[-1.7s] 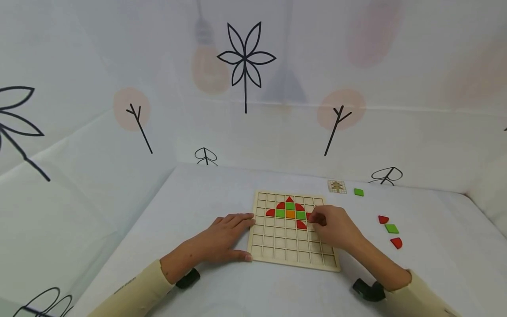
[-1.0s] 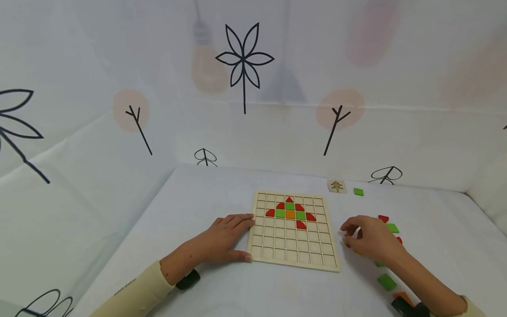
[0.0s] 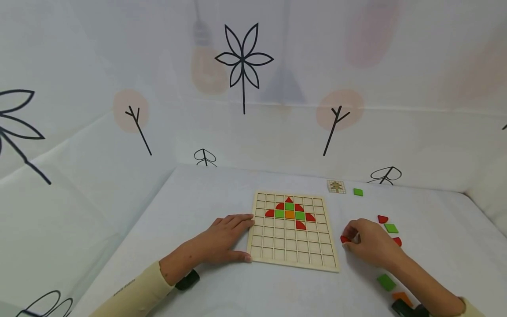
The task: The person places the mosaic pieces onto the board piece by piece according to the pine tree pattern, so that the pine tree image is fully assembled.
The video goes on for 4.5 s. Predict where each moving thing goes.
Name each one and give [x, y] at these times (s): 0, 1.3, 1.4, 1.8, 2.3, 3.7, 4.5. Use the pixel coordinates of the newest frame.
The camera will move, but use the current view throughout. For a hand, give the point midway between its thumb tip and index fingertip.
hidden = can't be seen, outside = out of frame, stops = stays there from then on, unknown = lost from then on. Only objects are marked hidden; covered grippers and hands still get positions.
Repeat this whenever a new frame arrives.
red quarter-circle tile: [345, 240] [335, 231] [332, 231] [315, 234] [295, 225] [279, 224] [280, 224]
right hand: [352, 243] [337, 235] [335, 235] [322, 233] [305, 225] [287, 223] [320, 221]

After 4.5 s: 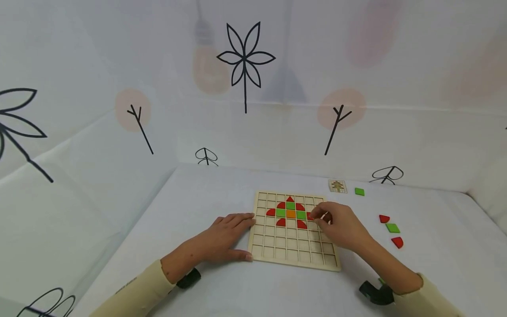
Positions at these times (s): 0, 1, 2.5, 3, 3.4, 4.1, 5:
green square tile: [381, 260] [381, 260] [353, 250] [324, 241] [307, 234] [291, 223] [291, 223]
right hand: [321, 221] [378, 250] [360, 251] [330, 241] [313, 233] [300, 221] [303, 221]

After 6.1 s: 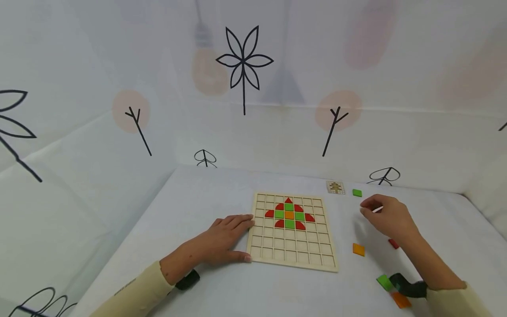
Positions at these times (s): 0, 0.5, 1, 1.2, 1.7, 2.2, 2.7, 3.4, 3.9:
red quarter-circle tile: [381, 219] [380, 219] [379, 219] [378, 218] [378, 218] [369, 217] [350, 218] [319, 231] [312, 237]
right hand: [370, 210] [387, 214] [390, 219] [388, 220] [385, 220] [376, 217] [355, 218] [327, 231] [320, 236]

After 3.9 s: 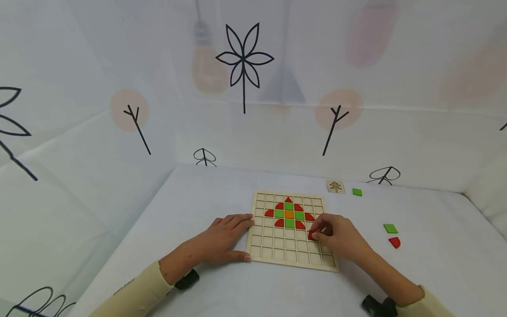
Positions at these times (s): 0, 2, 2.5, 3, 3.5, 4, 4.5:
red quarter-circle tile: [395, 242] hidden hidden [381, 227] [356, 223] [333, 225] [297, 226]

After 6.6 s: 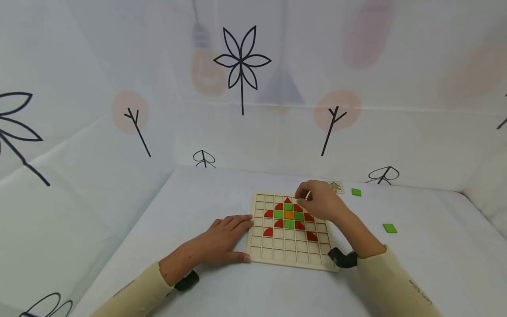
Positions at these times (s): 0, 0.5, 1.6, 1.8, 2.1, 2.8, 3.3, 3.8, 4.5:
green square tile: [356, 192] hidden [354, 193] [353, 194] [350, 193] [352, 199] [353, 199] [341, 199] [310, 209]
right hand: [305, 201] [343, 184] [362, 196] [362, 196] [361, 194] [362, 200] [364, 201] [350, 199] [317, 210]

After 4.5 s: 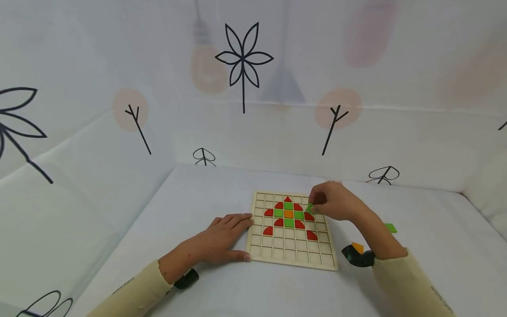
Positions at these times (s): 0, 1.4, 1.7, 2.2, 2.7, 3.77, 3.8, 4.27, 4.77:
green square tile: [311, 209] [279, 231] stops
right hand: [318, 209] [286, 229] [285, 230] [288, 228] [308, 214] [378, 218] [380, 218] [394, 225] [395, 226]

